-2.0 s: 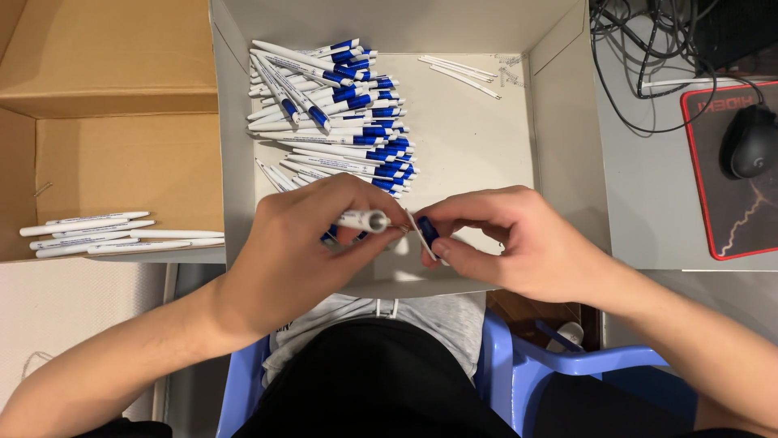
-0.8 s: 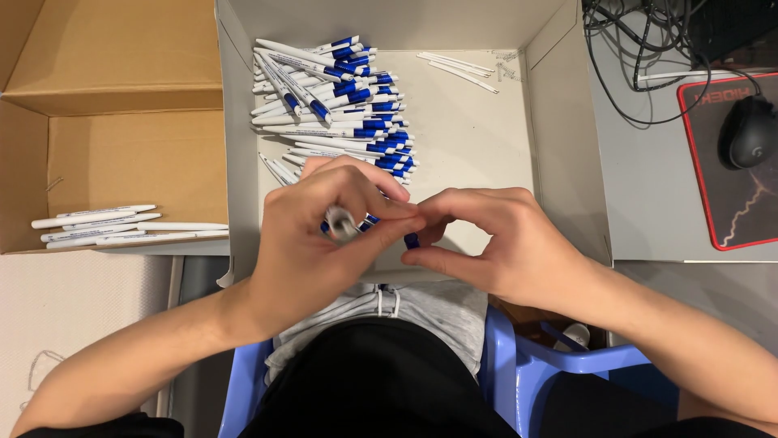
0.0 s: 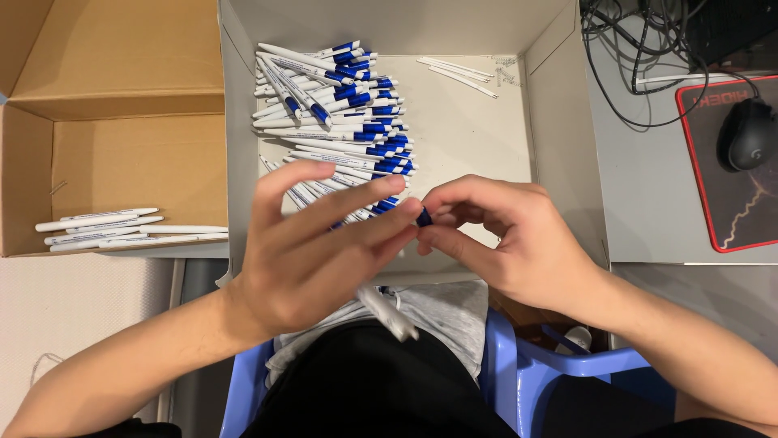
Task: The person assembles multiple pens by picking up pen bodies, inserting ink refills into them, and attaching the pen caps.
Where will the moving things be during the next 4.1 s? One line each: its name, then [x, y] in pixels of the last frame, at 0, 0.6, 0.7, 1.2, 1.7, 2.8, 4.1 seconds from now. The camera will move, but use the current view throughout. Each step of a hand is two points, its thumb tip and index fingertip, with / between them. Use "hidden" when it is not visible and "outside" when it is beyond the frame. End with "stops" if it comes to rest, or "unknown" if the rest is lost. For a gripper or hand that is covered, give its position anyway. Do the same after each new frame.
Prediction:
white pen barrel: [379, 307] [347, 253] [323, 227] [371, 208] [373, 211] [375, 192] [382, 206]
blue pen cap with clip: [424, 217] [427, 204] [431, 198] [461, 202] [453, 212] [432, 188] [440, 206]
left hand: [406, 225]/[366, 263] [419, 253]/[350, 259] [387, 239]/[344, 231] [381, 216]/[384, 199] [388, 219]/[384, 202] [407, 209]/[395, 172] [350, 201]/[406, 195]
right hand: [425, 235]/[419, 218] [427, 223]/[417, 195] [432, 216]/[423, 189] [452, 210]/[449, 193] [441, 218]/[432, 202] [440, 189]/[430, 184] [457, 184]/[454, 220]

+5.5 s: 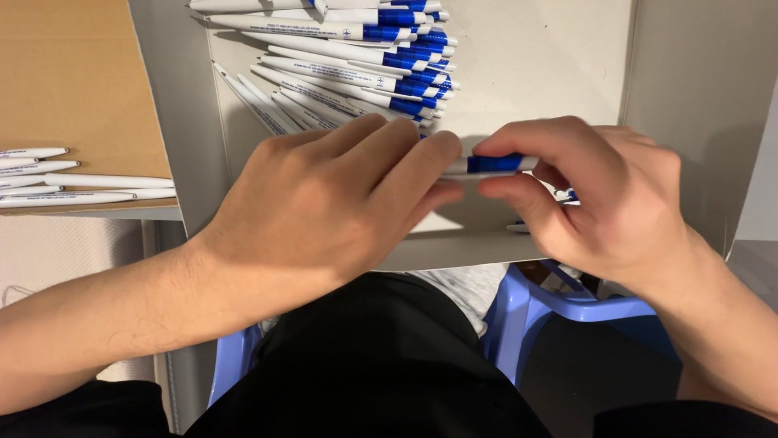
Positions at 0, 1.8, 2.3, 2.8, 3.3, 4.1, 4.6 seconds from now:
white pen barrel: hidden hidden hidden [35, 243] [8, 217] [18, 213] outside
thin white ink refill: outside outside outside outside [490, 9] [360, 52] hidden
left hand: [459, 177]/[429, 154] [327, 90]/[295, 37] unknown
right hand: [490, 181]/[493, 148] [567, 179]/[597, 177] [567, 113]/[578, 122] [565, 38]/[579, 36] [578, 24]/[595, 22] [578, 66]/[564, 41] [591, 60]/[596, 58]

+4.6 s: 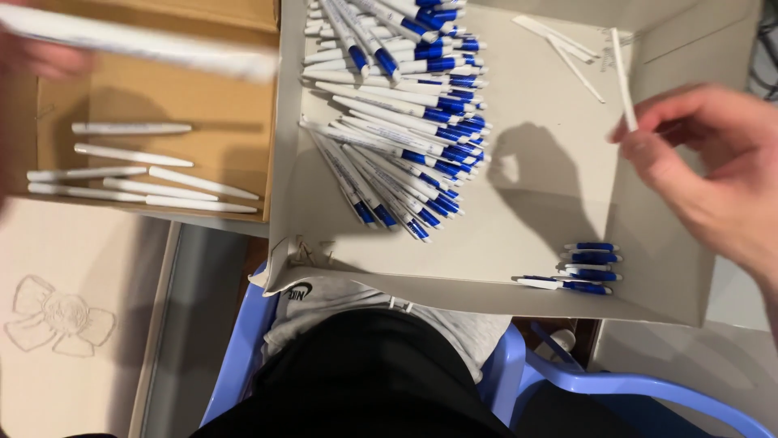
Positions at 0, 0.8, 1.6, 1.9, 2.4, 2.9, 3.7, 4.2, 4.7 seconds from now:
white pen barrel: [134, 44] [450, 178] [382, 213] [383, 241] [394, 228] [440, 144] [511, 124] [502, 105] [538, 132]
thin white ink refill: [624, 83] [752, 201] [600, 77] [586, 65] [579, 62] [682, 75] [625, 164] [587, 224] [621, 199]
left hand: [58, 26]/[67, 18] [384, 180]/[411, 161] [363, 221]/[352, 226] [322, 231]/[336, 239] [366, 229]/[350, 221] [441, 181]/[406, 173] [503, 184]/[484, 196] [539, 195]/[475, 153] [513, 177]/[498, 179]
right hand: [630, 132]/[634, 131] [600, 191]/[602, 183] [701, 76]/[644, 85] [610, 84]/[622, 85] [635, 70]/[631, 67] [652, 95]/[636, 122] [557, 179]/[543, 198] [548, 175]/[551, 166] [554, 166]/[546, 191]

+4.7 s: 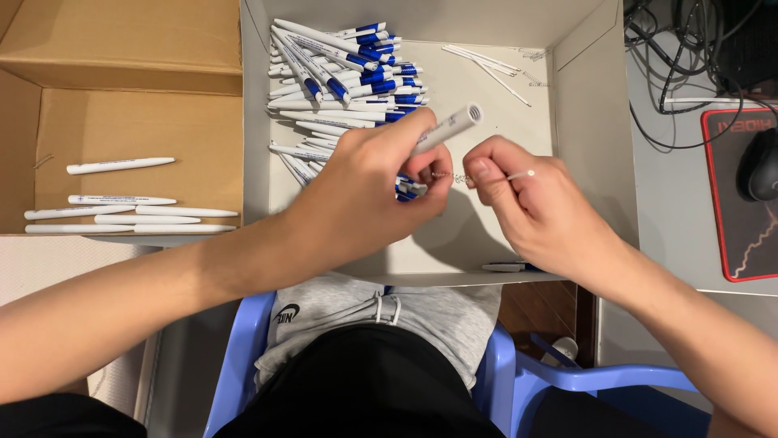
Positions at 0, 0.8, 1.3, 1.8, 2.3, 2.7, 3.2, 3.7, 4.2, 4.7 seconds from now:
white pen barrel: [438, 134] [420, 116] [438, 132] [418, 104] [426, 88] [401, 80] [403, 85] [444, 179] [422, 103] [391, 78]
thin white ink refill: [508, 178] [547, 167] [538, 213] [546, 213] [555, 201] [539, 165] [530, 200] [582, 155] [556, 183] [541, 184]
small metal spring: [459, 179] [461, 180] [475, 176] [478, 164] [479, 159] [480, 153] [474, 169] stops
left hand: [435, 175]/[416, 175] [437, 171]/[406, 168] [480, 197]/[429, 170] [481, 180]/[440, 166] [471, 167]/[426, 152] [464, 159]/[394, 134] [466, 178]/[387, 144] [438, 167]/[446, 171] [462, 170]/[432, 163] [462, 171]/[406, 165]
right hand: [476, 165]/[477, 189] [484, 172]/[468, 173] [486, 178]/[486, 159] [496, 161]/[500, 160] [501, 156]/[498, 180] [490, 158]/[494, 166] [485, 171]/[485, 172] [494, 165]/[494, 211] [479, 181]/[483, 175] [489, 169]/[477, 180]

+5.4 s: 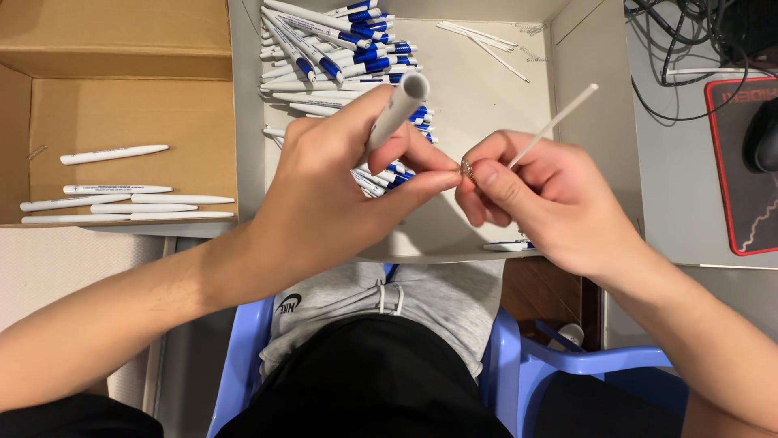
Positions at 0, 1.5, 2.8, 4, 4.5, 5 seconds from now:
white pen barrel: [393, 116] [346, 109] [384, 156] [394, 174] [369, 144] [373, 146]
thin white ink refill: [551, 127] [521, 210] [528, 184] [518, 161] [524, 171] [514, 162]
small metal spring: [466, 169] hidden [434, 197] [434, 179] stops
left hand: [459, 171]/[391, 171] [379, 142]/[329, 148] [424, 202]/[400, 196] [419, 187]/[414, 174] [418, 185]/[348, 185] [422, 182]/[353, 186]
right hand: [476, 168]/[473, 202] [499, 203]/[492, 202] [485, 189]/[479, 191] [473, 172]/[486, 178] [473, 181]/[492, 182] [465, 175]/[481, 178]

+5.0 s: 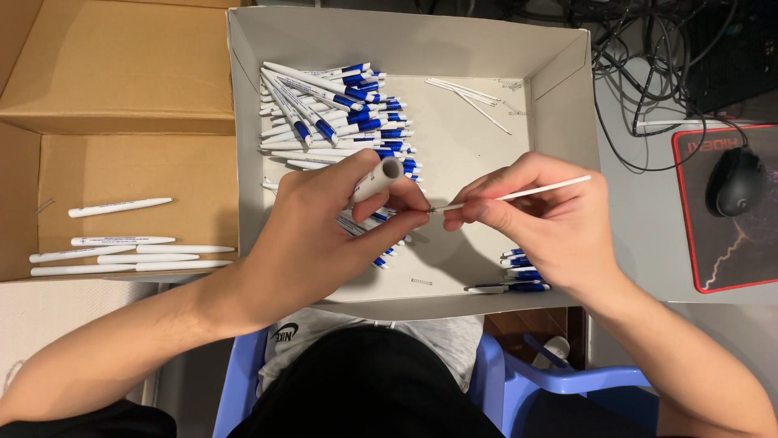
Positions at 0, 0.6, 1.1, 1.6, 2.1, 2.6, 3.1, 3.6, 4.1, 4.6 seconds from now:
white pen barrel: [374, 181] [375, 190] [364, 188] [369, 192] [366, 183] [356, 171] [346, 170] [339, 170] [354, 198] [356, 196]
thin white ink refill: [512, 195] [523, 208] [542, 221] [534, 225] [534, 224] [533, 216] [518, 216] [508, 213] [504, 212] [500, 219]
small metal spring: [432, 211] [435, 213] [434, 224] [439, 230] [438, 233] [439, 226] [428, 220] [424, 217] [421, 219] hidden
left hand: [422, 215]/[355, 222] [422, 217]/[384, 217] [424, 222]/[342, 233] [421, 223]/[342, 234] [420, 226]/[339, 236] [421, 218]/[406, 236] [413, 215]/[399, 235] [409, 220]/[330, 225] [408, 218]/[336, 232] [410, 225]/[364, 236]
right hand: [464, 206]/[479, 209] [471, 215]/[486, 217] [488, 228]/[506, 230] [481, 231]/[499, 232] [478, 230]/[495, 231] [477, 222]/[493, 225] [462, 223]/[476, 223] [464, 215]/[468, 215] [459, 219]/[461, 220] [456, 223]/[459, 223]

